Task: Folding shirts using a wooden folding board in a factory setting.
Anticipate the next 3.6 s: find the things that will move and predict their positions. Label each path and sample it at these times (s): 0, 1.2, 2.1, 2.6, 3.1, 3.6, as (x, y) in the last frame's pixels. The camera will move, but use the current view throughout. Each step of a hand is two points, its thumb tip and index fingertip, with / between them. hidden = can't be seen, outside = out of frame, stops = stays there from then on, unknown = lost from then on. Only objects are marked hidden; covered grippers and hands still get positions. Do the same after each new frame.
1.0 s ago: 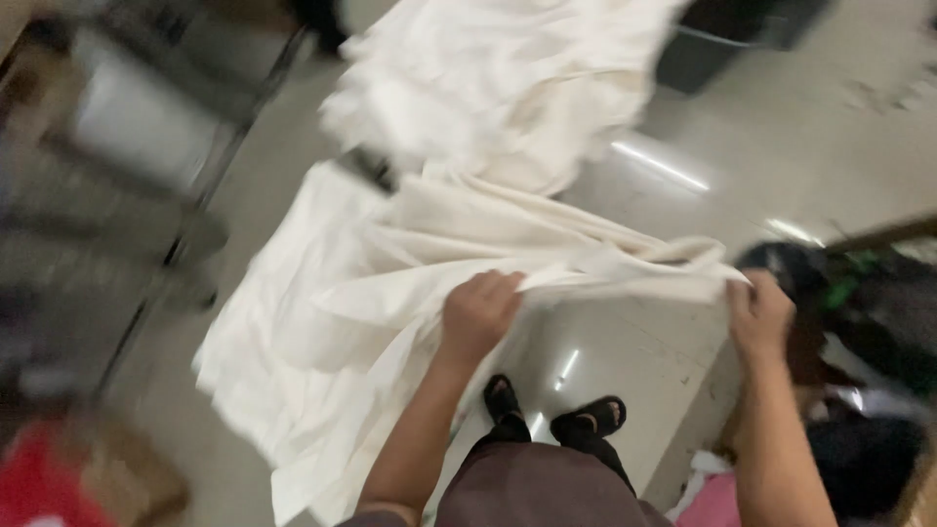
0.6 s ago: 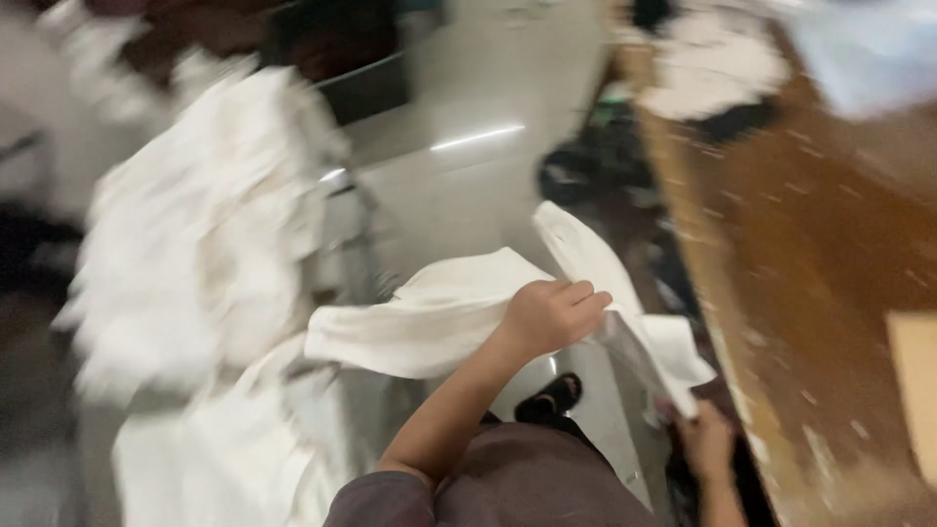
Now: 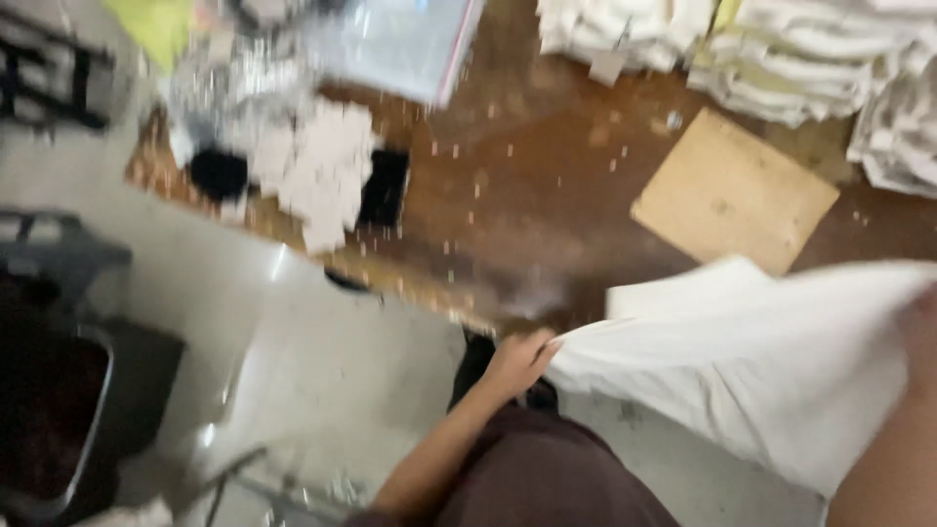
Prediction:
white long-sleeved shirt: (761, 359) (602, 229) (602, 229) (602, 229) (608, 234) (634, 236)
wooden folding board: (735, 195) (718, 115) (893, 192) (474, 207) (489, 210) (492, 198)
left hand: (558, 344)/(550, 349) (666, 214)/(675, 189) (611, 216)/(617, 198) (412, 221)/(395, 199) (422, 212)/(406, 194) (420, 214)/(407, 196)
right hand: (910, 299)/(912, 290) (803, 140)/(809, 136) (907, 230)/(914, 222) (523, 162)/(528, 148) (732, 151)/(763, 147) (786, 306)/(814, 310)

